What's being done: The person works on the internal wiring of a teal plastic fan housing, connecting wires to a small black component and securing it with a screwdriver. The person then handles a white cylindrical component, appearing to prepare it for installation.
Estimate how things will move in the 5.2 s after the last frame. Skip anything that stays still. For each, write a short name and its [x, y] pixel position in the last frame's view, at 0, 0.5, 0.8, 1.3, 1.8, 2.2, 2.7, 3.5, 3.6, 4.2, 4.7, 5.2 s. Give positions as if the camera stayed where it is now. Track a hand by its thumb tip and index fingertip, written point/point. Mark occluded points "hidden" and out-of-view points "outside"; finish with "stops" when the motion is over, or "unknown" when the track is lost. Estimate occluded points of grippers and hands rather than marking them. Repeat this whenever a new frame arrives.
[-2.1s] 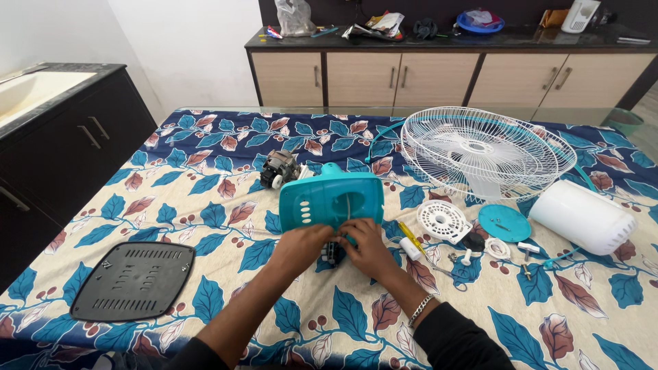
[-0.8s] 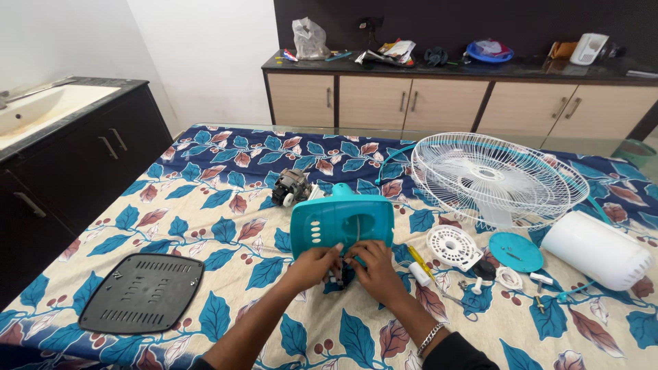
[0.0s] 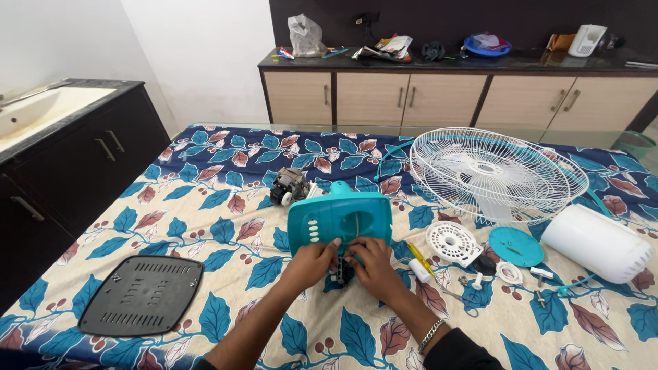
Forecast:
small black switch block with white buttons: [338, 270] [339, 270] [338, 271] [341, 273] [340, 271] [339, 273] [338, 271] [339, 266] [339, 269] [339, 265] [337, 259] [336, 250]
left hand: [337, 240]/[334, 263] [339, 255]/[338, 255] [338, 254]/[331, 252] [343, 258]/[337, 260] [338, 250]/[336, 272] [339, 261]/[339, 257] [342, 252]/[341, 265] [344, 277]/[326, 252] [348, 286]/[331, 258] [337, 279]/[332, 257] [332, 250]/[332, 243] [347, 255]/[336, 238]

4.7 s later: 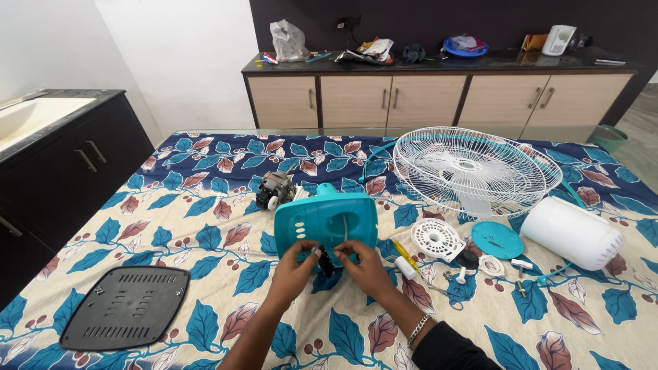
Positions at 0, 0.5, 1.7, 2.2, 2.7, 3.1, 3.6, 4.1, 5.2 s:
small black switch block with white buttons: [324, 260] [323, 250] [325, 246] [325, 249] stops
left hand: [318, 251]/[319, 244] [333, 255]/[322, 239] [331, 256]/[322, 238] [331, 257]/[322, 241] stops
right hand: [337, 255]/[336, 250] [341, 253]/[338, 247] [341, 255]/[349, 246] [341, 255]/[348, 249] [341, 256]/[348, 250] [340, 256]/[347, 251] [340, 256]/[347, 250] [338, 258]/[344, 252] [337, 260]/[331, 249]

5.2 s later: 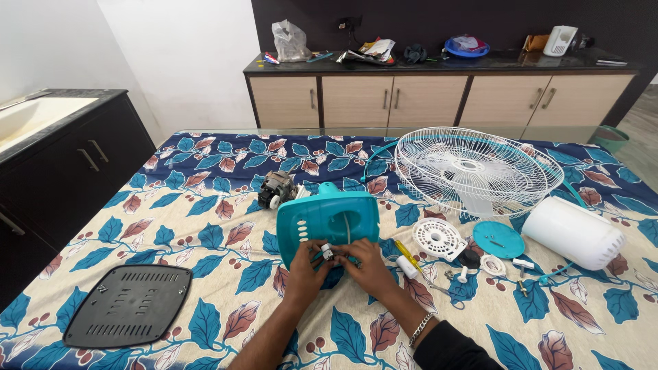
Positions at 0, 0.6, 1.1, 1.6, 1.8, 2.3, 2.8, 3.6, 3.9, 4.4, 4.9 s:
right hand: [339, 260]/[333, 248] [339, 260]/[337, 252] [338, 261]/[332, 252] [341, 265]/[338, 260] [344, 268]/[341, 263] [341, 265]/[338, 254] [341, 261]/[341, 254] [345, 257]/[343, 249] [345, 255]/[342, 244] [344, 257]/[344, 251] [344, 257]/[344, 254]

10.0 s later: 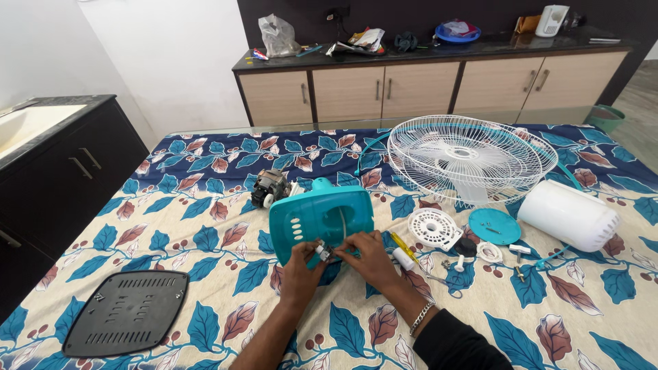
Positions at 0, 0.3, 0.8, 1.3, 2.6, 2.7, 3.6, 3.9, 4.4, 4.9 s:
teal plastic fan base housing: [322, 221] [322, 221] [322, 221] [322, 221] [322, 221] [322, 221] [322, 221] [322, 221] [322, 221] [338, 224]
small black switch block with white buttons: [323, 251] [324, 253] [325, 252] [323, 249] [323, 247] [323, 246] [323, 244] [325, 245] [331, 230] [317, 235]
left hand: [328, 260]/[311, 247] [326, 260]/[313, 249] [324, 260]/[314, 246] [329, 258]/[311, 244] [324, 253]/[303, 241] [324, 254]/[303, 241] [323, 255]/[307, 241] [326, 257]/[310, 247] [280, 231]/[255, 214] [306, 239]/[304, 226]
right hand: [336, 256]/[342, 251] [337, 258]/[335, 248] [337, 259]/[335, 253] [337, 256]/[338, 247] [335, 254]/[334, 247] [335, 253]/[335, 246] [332, 254]/[331, 242] [337, 252]/[336, 245] [340, 234]/[341, 230] [322, 233]/[324, 228]

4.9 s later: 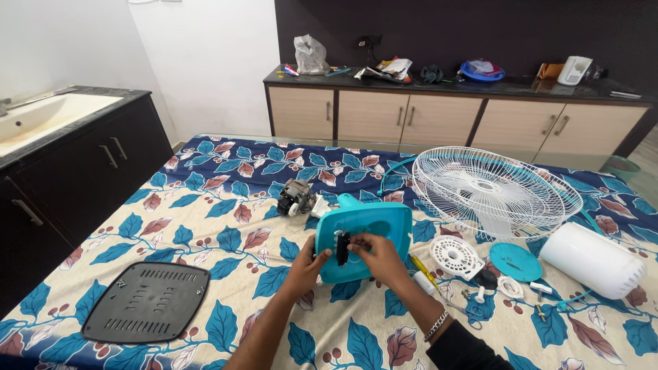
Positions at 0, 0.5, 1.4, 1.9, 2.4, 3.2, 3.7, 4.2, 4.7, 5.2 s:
teal plastic fan base housing: [363, 239] [359, 242] [354, 243] stops
small black switch block with white buttons: [342, 248] [338, 249] [330, 249] stops
left hand: [330, 251]/[328, 238] [335, 259]/[328, 239] [330, 256]/[321, 239] [326, 254]/[317, 238] [321, 251]/[313, 234] [321, 251]/[312, 233] [320, 251]/[312, 234] [324, 255]/[316, 236] [323, 255]/[315, 237] [263, 238]/[260, 226]
right hand: [349, 246]/[349, 241] [343, 247]/[345, 240] [338, 250]/[345, 234] [384, 251]/[391, 237] [349, 267]/[356, 238] [334, 266]/[325, 248] [334, 265]/[325, 248] [332, 272]/[329, 253] [331, 271]/[330, 251] [331, 277]/[329, 251]

